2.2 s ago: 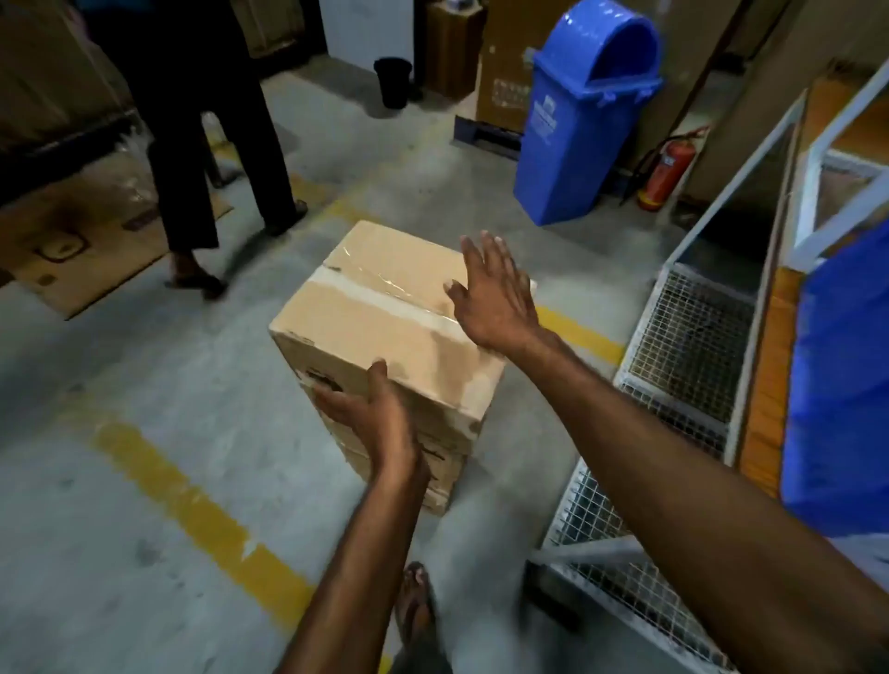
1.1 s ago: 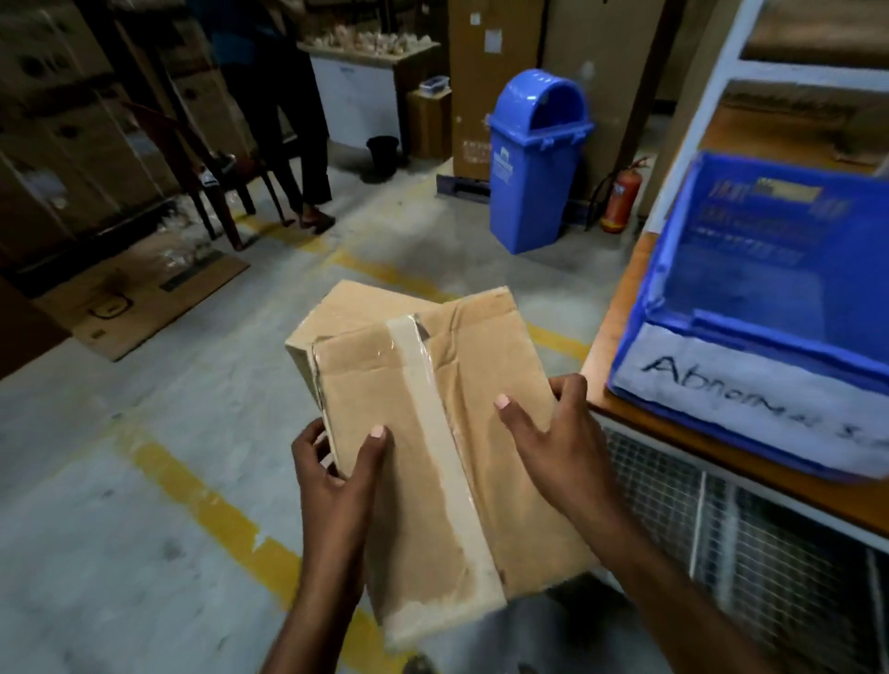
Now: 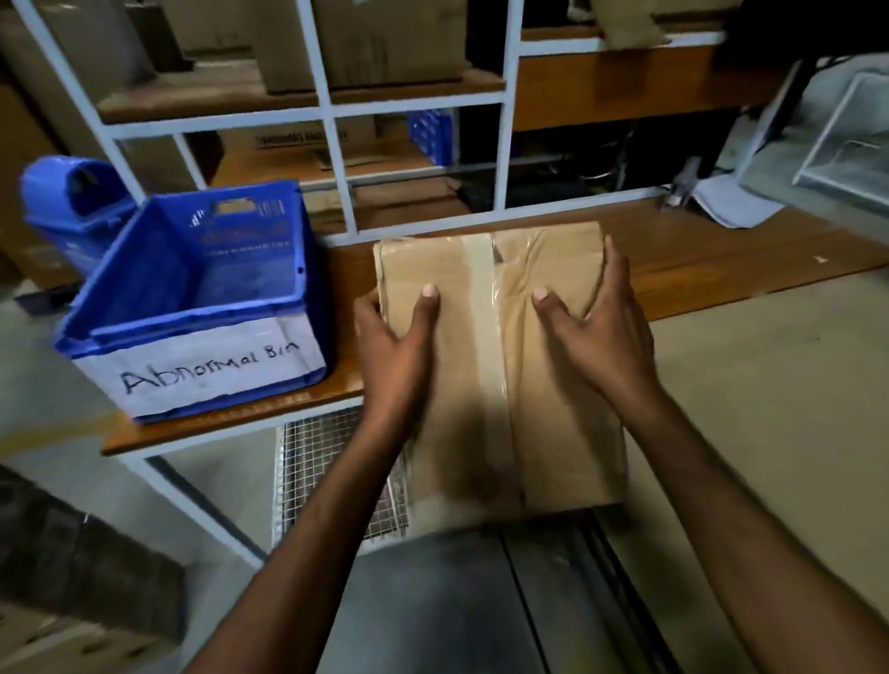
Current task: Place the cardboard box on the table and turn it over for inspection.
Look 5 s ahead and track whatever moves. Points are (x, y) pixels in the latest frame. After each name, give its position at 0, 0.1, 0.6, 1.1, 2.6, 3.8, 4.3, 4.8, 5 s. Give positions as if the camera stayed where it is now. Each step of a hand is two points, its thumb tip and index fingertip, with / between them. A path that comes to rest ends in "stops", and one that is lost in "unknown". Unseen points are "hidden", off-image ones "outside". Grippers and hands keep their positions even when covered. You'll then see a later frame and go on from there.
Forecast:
taped cardboard box with barcode label and punctured side: (500, 375) (519, 352) (462, 286) (446, 282) (450, 281) (465, 295) (474, 283) (480, 239) (477, 232)
left hand: (426, 293)/(394, 288) (454, 270)/(419, 266) (405, 212)/(355, 188) (410, 193)/(357, 191) (432, 277)/(372, 241) (455, 316)/(428, 277) (452, 304)/(419, 272) (445, 213)/(396, 197) (443, 207)/(398, 183)
right hand: (541, 290)/(610, 238) (559, 271)/(630, 216) (504, 209)/(548, 162) (475, 197)/(503, 165) (481, 285)/(520, 251) (499, 318)/(526, 277) (513, 296)/(544, 268) (510, 212)/(559, 187) (509, 208)/(558, 177)

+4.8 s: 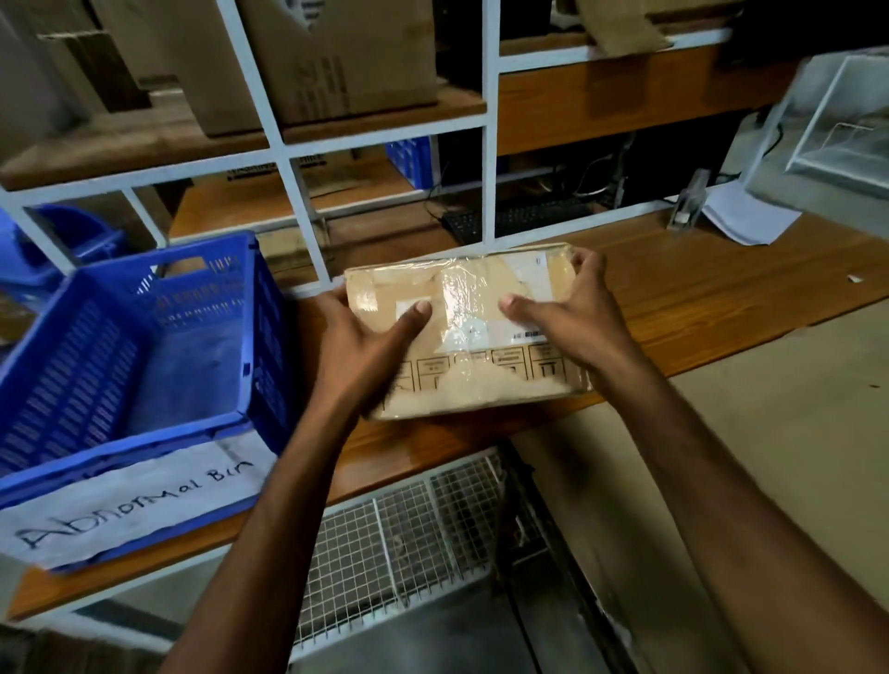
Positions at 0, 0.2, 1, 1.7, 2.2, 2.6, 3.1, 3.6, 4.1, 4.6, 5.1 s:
taped cardboard box with barcode label and punctured side: (469, 331) (465, 320) (473, 310) (477, 308) (482, 349) (476, 343) (476, 329) (471, 311) (468, 309) (465, 339) (479, 322)
left hand: (420, 305)/(357, 280) (417, 296)/(358, 263) (431, 294)/(373, 249) (426, 284)/(370, 240) (433, 238)/(383, 232) (444, 280)/(368, 244) (451, 312)/(375, 265) (454, 353)/(376, 299) (446, 372)/(383, 316) (439, 376)/(385, 337) (415, 262)/(372, 261)
right hand: (506, 294)/(567, 252) (505, 288)/(563, 240) (526, 280)/(570, 239) (549, 274)/(581, 233) (517, 240)/(565, 203) (502, 288)/(564, 238) (508, 327)/(556, 282) (506, 348)/(551, 300) (507, 368)/(551, 313) (507, 364)/(545, 323) (520, 256)/(558, 242)

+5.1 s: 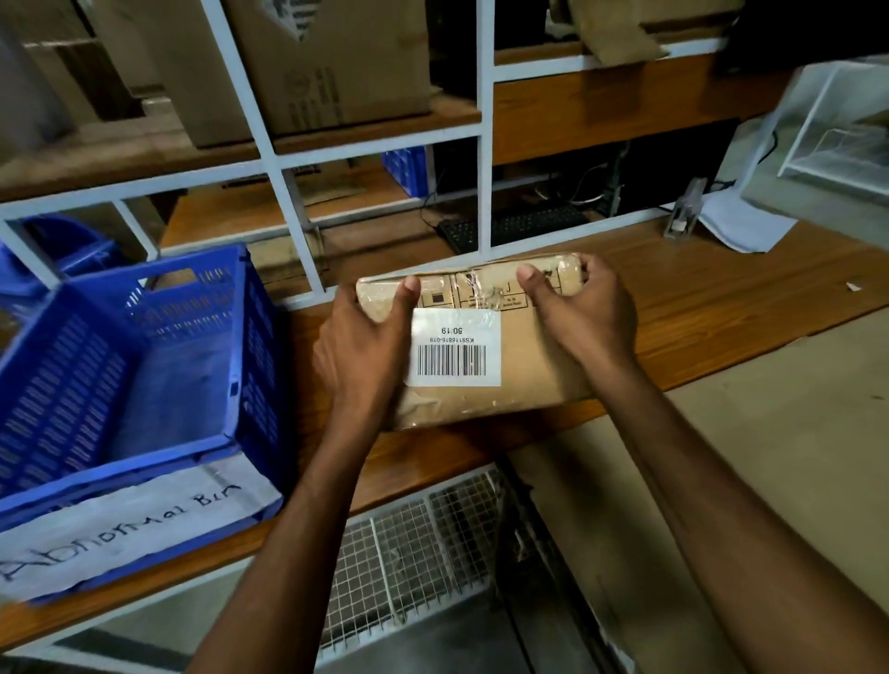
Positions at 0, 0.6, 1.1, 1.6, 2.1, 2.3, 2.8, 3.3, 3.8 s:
taped cardboard box with barcode label and punctured side: (475, 341) (461, 326) (458, 319) (459, 317) (455, 324) (462, 342) (471, 365) (466, 358) (463, 339)
left hand: (409, 279)/(364, 278) (424, 301)/(347, 243) (424, 322)/(374, 254) (420, 323)/(371, 270) (397, 297)/(366, 263) (393, 302)/(341, 261) (415, 260)/(385, 253) (436, 256)/(386, 235) (428, 283)/(394, 266)
right hand: (517, 272)/(556, 256) (512, 288)/(548, 242) (511, 316)/(550, 239) (518, 294)/(555, 241) (519, 273)/(564, 241) (511, 260)/(568, 235) (525, 240)/(537, 221) (487, 242)/(506, 222) (476, 291)/(501, 254)

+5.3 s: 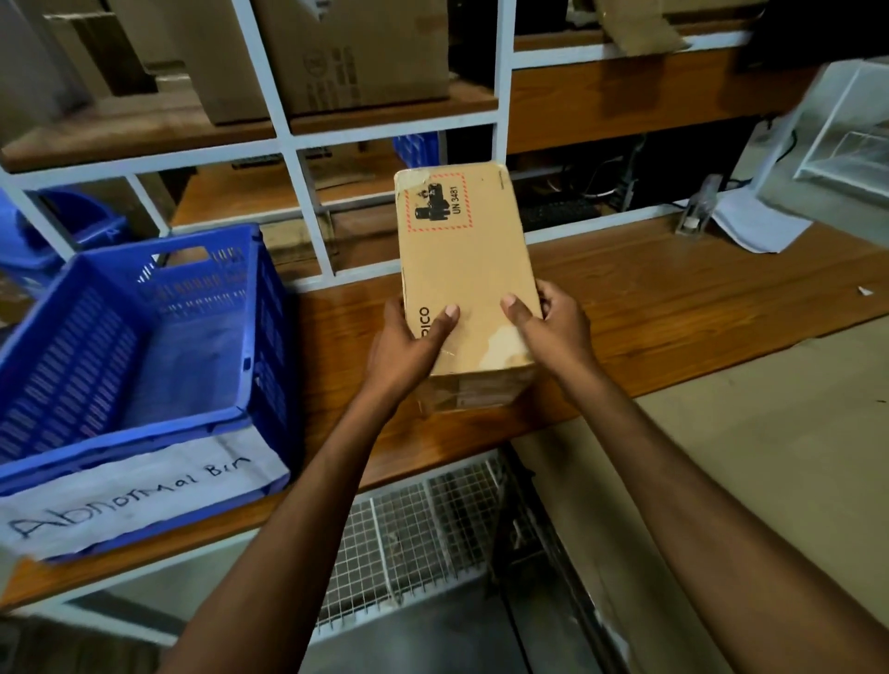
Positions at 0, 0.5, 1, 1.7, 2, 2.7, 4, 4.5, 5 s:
taped cardboard box with barcode label and punctured side: (467, 285) (466, 283) (468, 291) (465, 316) (458, 302) (467, 318) (479, 316) (472, 318) (474, 308)
left hand: (453, 312)/(412, 299) (435, 320)/(421, 299) (456, 338)/(419, 291) (454, 341)/(413, 290) (416, 268)/(379, 246) (416, 282)/(393, 244) (427, 265)/(422, 234) (413, 249)/(420, 238) (424, 261)/(402, 234)
right hand: (509, 302)/(522, 283) (501, 323)/(512, 305) (489, 337)/(514, 293) (509, 310)/(538, 279) (530, 279)/(542, 231) (525, 279)/(542, 243) (533, 250)/(564, 194) (536, 255)/(574, 199) (444, 349)/(466, 316)

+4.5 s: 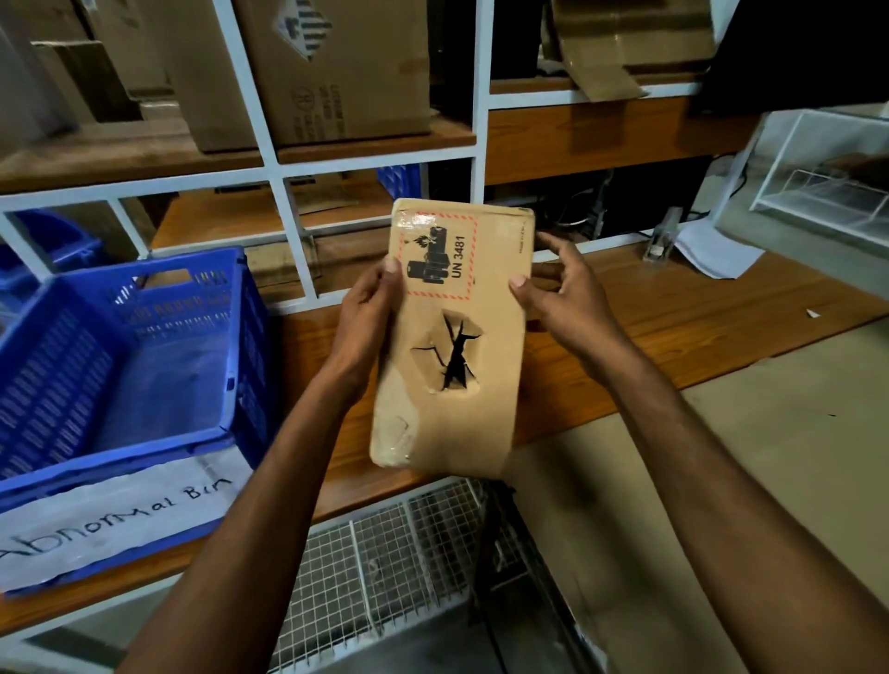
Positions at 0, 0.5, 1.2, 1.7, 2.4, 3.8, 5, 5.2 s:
taped cardboard box with barcode label and punctured side: (453, 338) (455, 329) (448, 326) (444, 323) (453, 325) (455, 328) (458, 376) (431, 287)
left hand: (397, 273)/(404, 263) (408, 285)/(386, 259) (468, 323)/(418, 249) (469, 320)/(424, 256) (424, 318)/(381, 271) (396, 262)/(418, 282) (409, 331)/(374, 323) (389, 332)/(343, 291)
right hand: (511, 280)/(546, 229) (426, 368)/(447, 337) (468, 370)/(464, 335) (459, 339)/(505, 252) (477, 324)/(506, 279) (536, 254)/(505, 284) (509, 332)/(521, 337) (496, 352)/(524, 313)

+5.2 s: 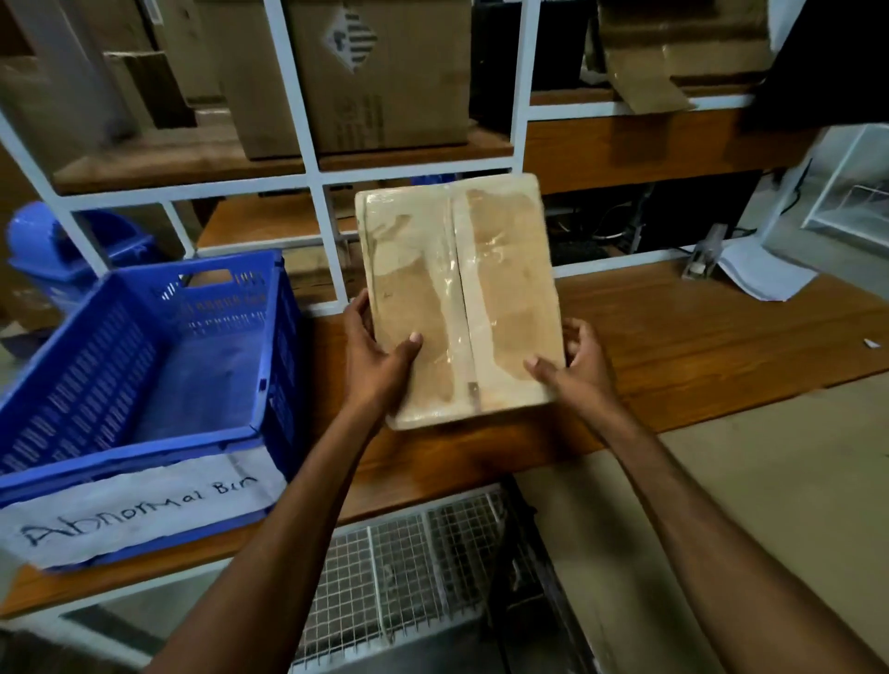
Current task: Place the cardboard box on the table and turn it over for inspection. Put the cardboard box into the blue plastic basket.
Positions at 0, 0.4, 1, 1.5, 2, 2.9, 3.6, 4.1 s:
taped cardboard box with barcode label and punctured side: (461, 299) (455, 324) (180, 144) (94, 262) (149, 294) (206, 284) (170, 294) outside
left hand: (418, 342)/(374, 298) (406, 379)/(371, 345) (131, 240)/(64, 195) (64, 311)/(27, 278) (90, 333)/(83, 296) (67, 330)/(73, 325) (56, 323)/(62, 320) outside
right hand: (523, 367)/(554, 329) (497, 391)/(522, 356) (282, 229)/(310, 177) (173, 291)/(204, 260) (217, 313)/(245, 280) (207, 335)/(267, 311) (194, 346)/(257, 317) outside

